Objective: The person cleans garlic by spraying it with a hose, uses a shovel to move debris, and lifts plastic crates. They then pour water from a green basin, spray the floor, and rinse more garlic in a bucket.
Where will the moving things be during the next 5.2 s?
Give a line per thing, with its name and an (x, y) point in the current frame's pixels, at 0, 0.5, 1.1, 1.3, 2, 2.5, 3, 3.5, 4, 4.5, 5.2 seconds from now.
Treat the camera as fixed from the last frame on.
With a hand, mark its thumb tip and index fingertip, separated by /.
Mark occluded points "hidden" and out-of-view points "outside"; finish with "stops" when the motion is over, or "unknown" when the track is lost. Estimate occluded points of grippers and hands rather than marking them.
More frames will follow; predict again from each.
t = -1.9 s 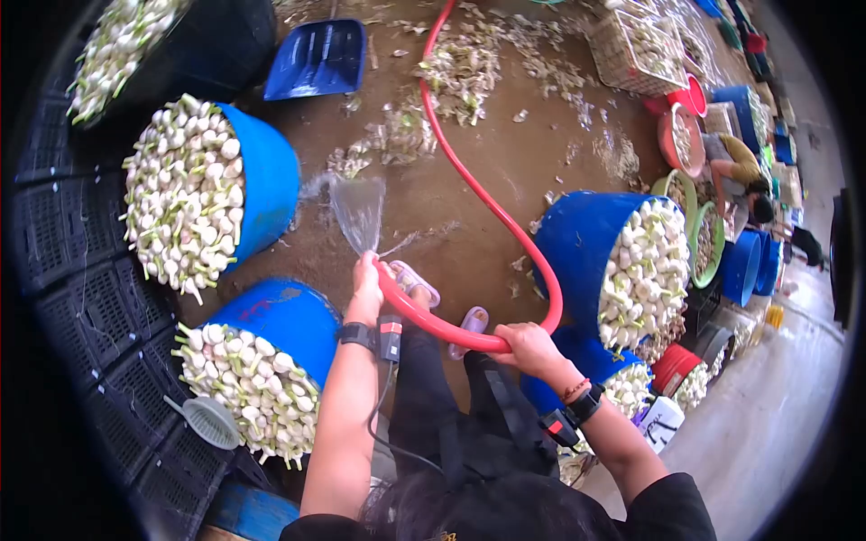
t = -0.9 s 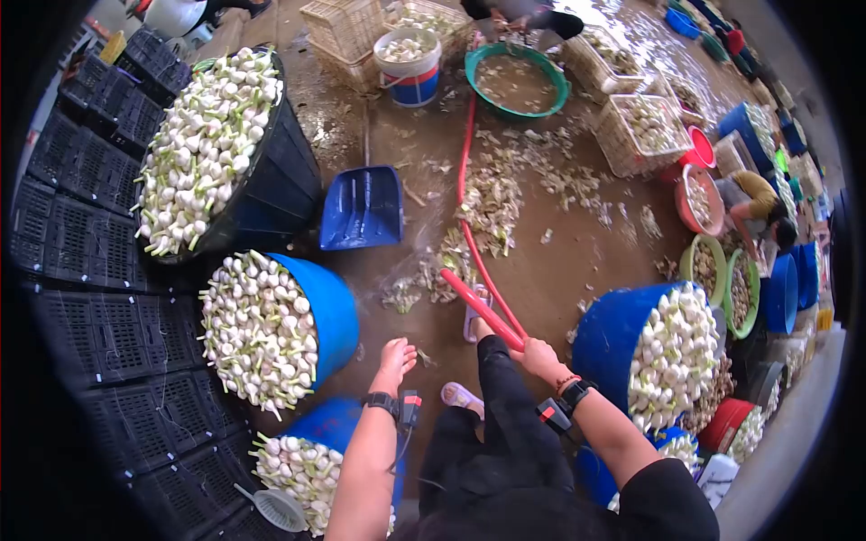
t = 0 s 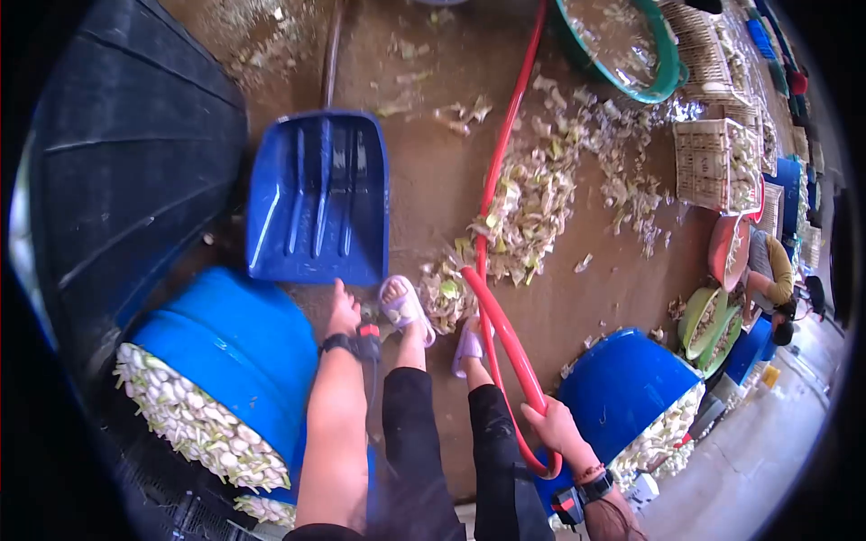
red hose: (511, 345) (514, 333) (519, 334) (506, 327) (522, 361) (629, 442) (650, 510) (634, 426) (661, 379) (646, 368) hidden
blue shovel with wooden handle: (321, 196) (366, 258) (370, 319) (390, 309) (361, 317) (363, 443) (390, 503) (366, 463) (531, 454) (196, 368) (118, 55)
left hand: (335, 278)/(342, 288) (372, 352)/(376, 353) (345, 368)/(325, 354) (378, 227)/(384, 210) (338, 201)/(333, 198) (299, 477)/(294, 469) outside/(360, 538) (439, 450)/(437, 451) (575, 474)/(550, 461) (308, 388)/(297, 384) (142, 273)/(154, 259)
right hand: (528, 407)/(536, 409) (528, 390)/(536, 397) (530, 384)/(537, 390) (523, 389)/(531, 391) (533, 418)/(542, 416) (633, 485)/(638, 465) (655, 535)/(668, 508) (669, 461)/(677, 439) (697, 421)/(699, 403) (686, 432)/(690, 409) unknown

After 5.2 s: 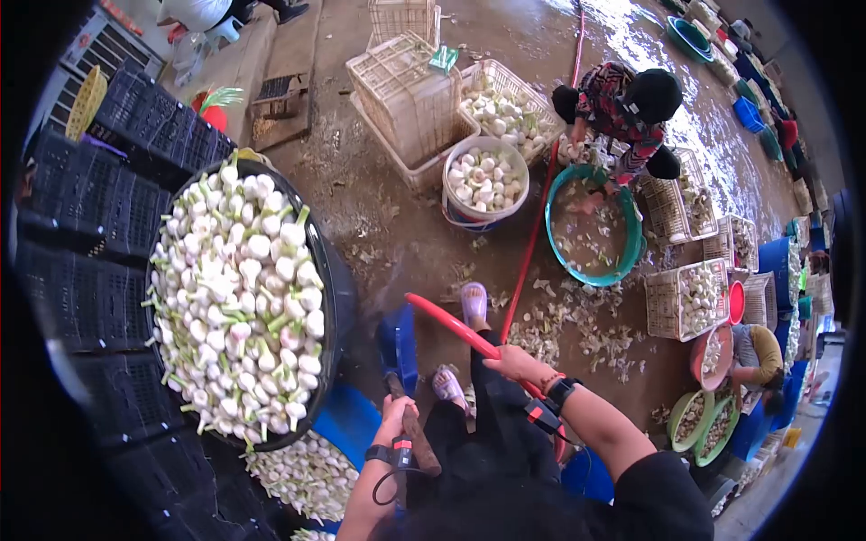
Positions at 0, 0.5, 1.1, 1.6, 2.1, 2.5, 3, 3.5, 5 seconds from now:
red hose: (457, 327) (423, 215) (415, 177) (405, 189) (389, 223) (392, 228) (360, 201) (369, 158) (336, 111)
blue shovel with wooden handle: (398, 352) (407, 265) (409, 224) (375, 308) (361, 396) (360, 407) (347, 329) (336, 202) hidden
left hand: (410, 399)/(403, 395) (417, 319)/(406, 318) (419, 269)/(402, 276) (383, 345)/(388, 349) (334, 431)/(340, 422) (317, 455)/(320, 448) (368, 283)/(375, 280) (321, 150)/(325, 157) (316, 122)/(319, 125)
right hand: (487, 360)/(498, 360) (456, 235)/(460, 242) (451, 195)/(454, 204) (447, 209)/(456, 215) (434, 244)/(447, 246) (428, 253)/(441, 254) (397, 222)/(408, 221) (397, 153)/(404, 159) (343, 101)/(354, 103)

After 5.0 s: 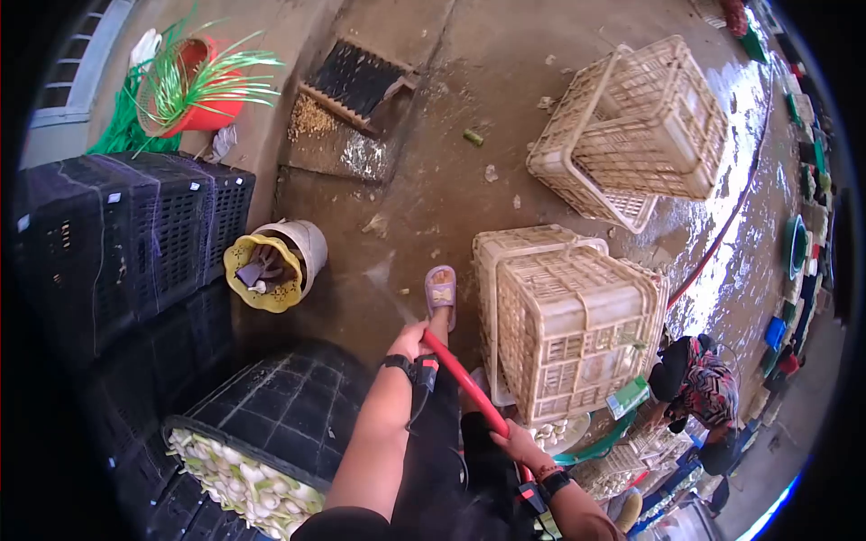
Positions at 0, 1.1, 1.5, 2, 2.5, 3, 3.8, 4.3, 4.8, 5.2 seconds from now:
red hose: (468, 384) (484, 346) (491, 350) (496, 352) (449, 355) (420, 394) (428, 380) (459, 373) (463, 367) (470, 385)
white bucket with yellow basket and gloves: (275, 266) (283, 259) (304, 213) (304, 130) stops
left hand: (421, 318)/(424, 325) (308, 267)/(313, 261) (323, 242)/(331, 235) (320, 159)/(330, 154) (419, 296)/(414, 303) (349, 348)/(349, 350) (365, 322)/(367, 323) (411, 297)/(415, 299) (426, 283)/(426, 286) (438, 310)/(423, 300)
right hand: (490, 436)/(501, 429) (497, 401)/(508, 411) (505, 408)/(515, 418) (503, 406)/(513, 420) (475, 409)/(483, 401) (459, 424)/(469, 416) (460, 419)/(473, 412) (475, 412)/(491, 408) (478, 411)/(493, 409) (489, 434)/(501, 425)

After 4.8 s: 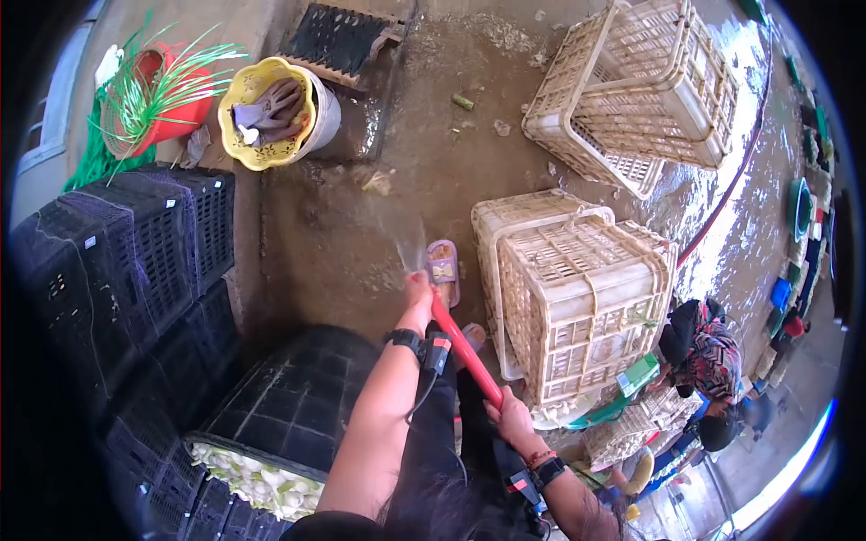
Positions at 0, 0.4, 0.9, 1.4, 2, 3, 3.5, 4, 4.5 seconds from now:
red hose: (468, 357) (476, 378) (486, 407) (420, 394) (373, 419) (404, 439) (410, 445) (402, 455) (435, 467)
left hand: (424, 269)/(424, 271) (437, 303)/(420, 292) (453, 317)/(437, 306) (418, 280)/(407, 269) (416, 312)/(410, 312) (447, 358)/(437, 358) (445, 350)/(428, 352) (428, 359)/(413, 363) (480, 386)/(476, 388)
right hand: (486, 403)/(502, 399) (498, 427)/(509, 416) (508, 458)/(519, 448) (433, 455)/(449, 450) (385, 485)/(398, 484) (408, 485)/(429, 477) (422, 521)/(438, 517) (412, 535)/(429, 531) (433, 512)/(446, 511)

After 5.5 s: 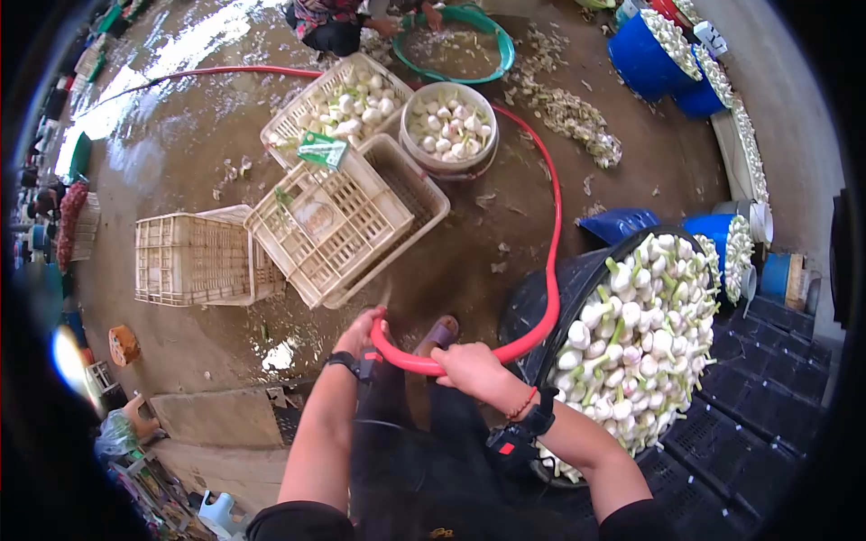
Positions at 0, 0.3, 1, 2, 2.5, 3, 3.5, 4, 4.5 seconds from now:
red hose: (413, 362) (406, 331) (429, 243) (186, 95) (483, 159) (480, 152) (497, 124) (508, 94) (497, 73)
small green carton: (322, 150) (322, 150) (309, 171) hidden hidden hidden hidden hidden hidden
left hand: (381, 307)/(383, 312) (362, 288)/(364, 300) (300, 186)/(290, 161) unknown
right hand: (441, 381)/(449, 363) (431, 348)/(438, 331) (443, 259)/(451, 256) (449, 221)/(466, 220) (510, 173)/(525, 178) (504, 164)/(513, 166) (526, 135)/(540, 139) (545, 109)/(553, 111) (530, 80)/(541, 80)

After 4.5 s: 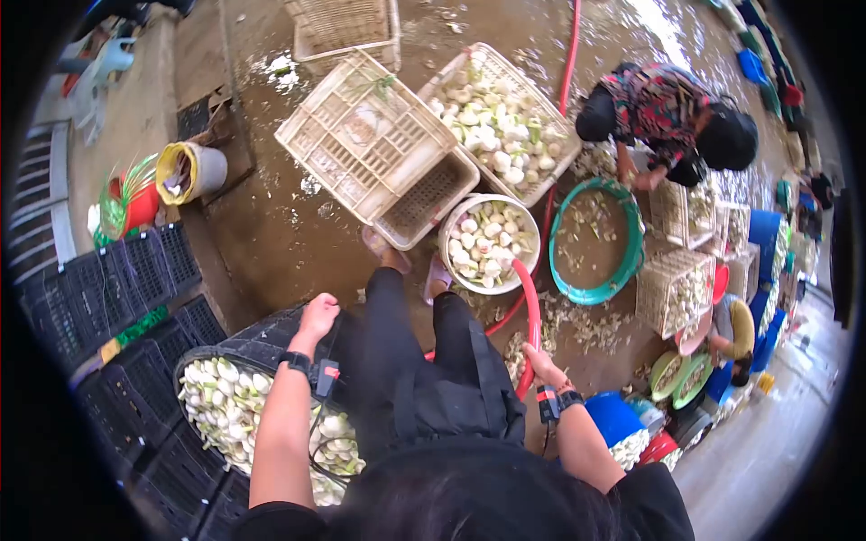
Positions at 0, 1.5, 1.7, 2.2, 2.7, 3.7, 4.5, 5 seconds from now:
red hose: (533, 308) (530, 288) (534, 298) (527, 292) (521, 297) (503, 289) (460, 241) (469, 241)
pair of nested beige plastic crates: (375, 146) (273, 208) (252, 250) (248, 260) (235, 269) stops
pair of nested beige plastic crates: (345, 27) (345, 27) (345, 27) (345, 27) (345, 27) (345, 27) outside outside
left hand: (336, 308)/(333, 304) (273, 260)/(275, 259) (270, 303)/(271, 302) (325, 240)/(323, 235) (299, 266)/(296, 258) (294, 164)/(295, 162) outside outside
right hand: (524, 344)/(524, 354) (526, 341)/(526, 351) (535, 347)/(535, 358) (529, 347)/(528, 359) (522, 344)/(519, 360) (485, 328)/(480, 343) (425, 267)/(420, 284) (439, 277)/(434, 290)

